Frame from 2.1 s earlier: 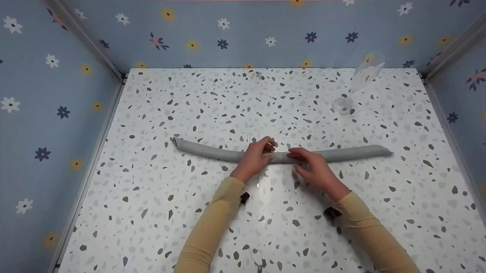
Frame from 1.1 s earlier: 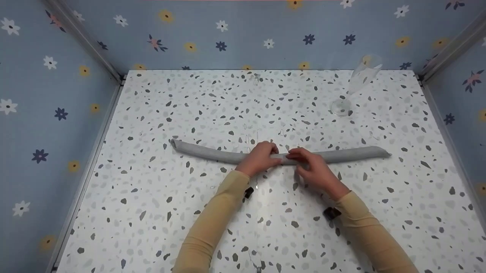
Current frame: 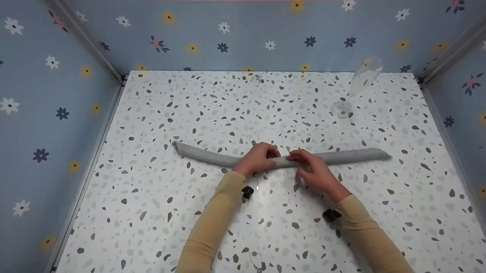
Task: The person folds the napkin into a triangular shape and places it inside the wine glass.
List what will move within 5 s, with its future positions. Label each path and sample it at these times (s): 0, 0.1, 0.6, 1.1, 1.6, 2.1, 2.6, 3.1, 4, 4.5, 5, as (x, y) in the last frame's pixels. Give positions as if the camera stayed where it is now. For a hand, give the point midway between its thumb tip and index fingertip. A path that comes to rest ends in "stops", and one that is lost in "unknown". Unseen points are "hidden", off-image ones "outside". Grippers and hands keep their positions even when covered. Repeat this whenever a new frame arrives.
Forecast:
grey cloth napkin: (282, 162) (282, 162) (285, 159) (288, 141) (294, 126) (289, 134) (292, 137) (290, 138) (293, 137) stops
left hand: (274, 159) (274, 159) (277, 155) (281, 137) (286, 123) (283, 125) (288, 126) (286, 123) (291, 118) (295, 115) (292, 114)
right hand: (288, 158) (288, 158) (291, 157) (292, 141) (295, 121) (297, 113) (294, 107) (291, 107) (293, 114) (299, 109) (297, 108)

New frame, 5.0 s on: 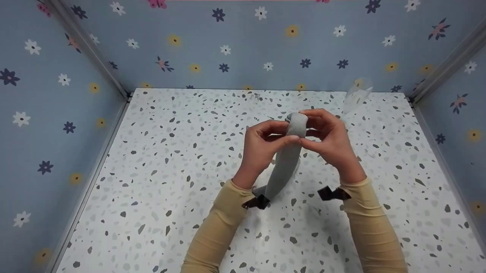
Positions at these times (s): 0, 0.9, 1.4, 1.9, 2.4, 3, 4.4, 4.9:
left hand: (288, 128) (287, 129) (283, 119) (283, 117) (282, 116) (285, 112) (287, 119) (284, 115)
right hand: (292, 124) (294, 121) (288, 122) (280, 138) (283, 128) (280, 135) (294, 108) (293, 109)

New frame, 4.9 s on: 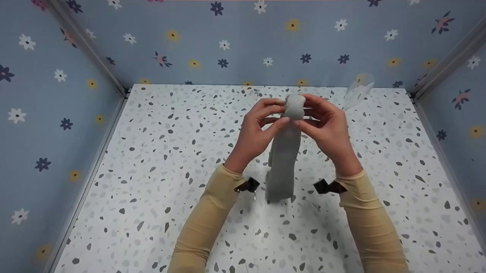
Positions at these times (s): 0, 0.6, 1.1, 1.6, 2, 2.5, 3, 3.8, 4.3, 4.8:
grey cloth napkin: (286, 143) (287, 143) (285, 136) (285, 136) (286, 135) (279, 129) (282, 129) (291, 137) (288, 140) (287, 141)
left hand: (283, 112) (285, 107) (284, 99) (281, 105) (281, 105) (273, 101) (277, 103) (283, 127) (283, 138) (277, 146)
right hand: (293, 106) (290, 110) (285, 120) (282, 126) (281, 132) (293, 136) (288, 136) (290, 122) (286, 130) (282, 134)

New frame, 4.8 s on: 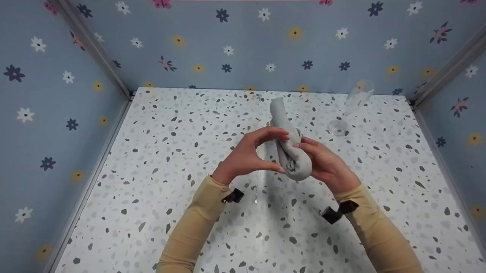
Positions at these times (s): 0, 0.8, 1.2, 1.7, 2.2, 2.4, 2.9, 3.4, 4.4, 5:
grey cloth napkin: (289, 144) (284, 144) (283, 140) (282, 136) (282, 139) (282, 139) (282, 141) (283, 143) (280, 138) (279, 138)
left hand: (280, 149) (269, 143) (274, 147) (274, 145) (275, 140) (275, 139) (274, 139) (276, 140) (273, 136) (272, 136)
right hand: (284, 138) (281, 142) (280, 144) (280, 144) (283, 141) (282, 140) (286, 136) (285, 139) (295, 139) (330, 139)

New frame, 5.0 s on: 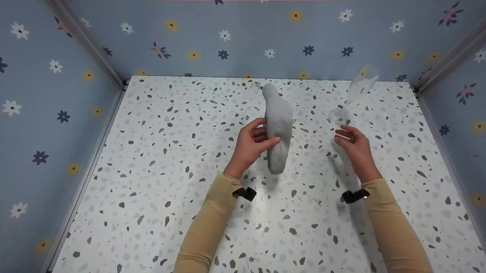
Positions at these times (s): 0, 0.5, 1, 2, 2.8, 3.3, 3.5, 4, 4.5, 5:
grey cloth napkin: (279, 129) (279, 128) (278, 127) (279, 129) (279, 129) (277, 129) (276, 128) (270, 126) (265, 123) (266, 124)
clear stemmed wine glass: (357, 94) (357, 94) (357, 94) (356, 99) (354, 108) (330, 122) (321, 129) (301, 146) (291, 158) (282, 168)
left hand: (271, 127) (271, 127) (271, 127) (271, 128) (271, 129) (269, 129) (268, 129) (263, 127) (257, 125) (259, 125)
right hand: (331, 129) (339, 120) (340, 109) (338, 110) (336, 116) (315, 130) (304, 137) (286, 154) (276, 166) (269, 173)

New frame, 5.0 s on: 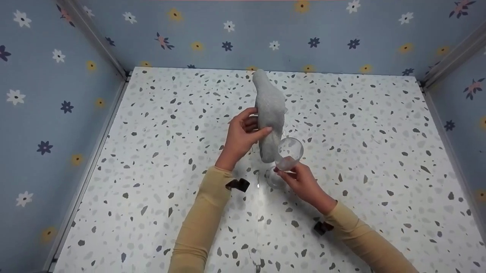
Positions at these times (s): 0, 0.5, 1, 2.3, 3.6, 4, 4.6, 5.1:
grey cloth napkin: (270, 116) (271, 115) (266, 112) (285, 101) (298, 97) (296, 107) (295, 115) (297, 118)
left hand: (263, 117) (263, 115) (259, 112) (276, 92) (281, 94) (279, 107) (278, 116) (280, 122)
right hand: (272, 165) (271, 166) (282, 144) (282, 114) (295, 113) (294, 124) (291, 132) (289, 132)

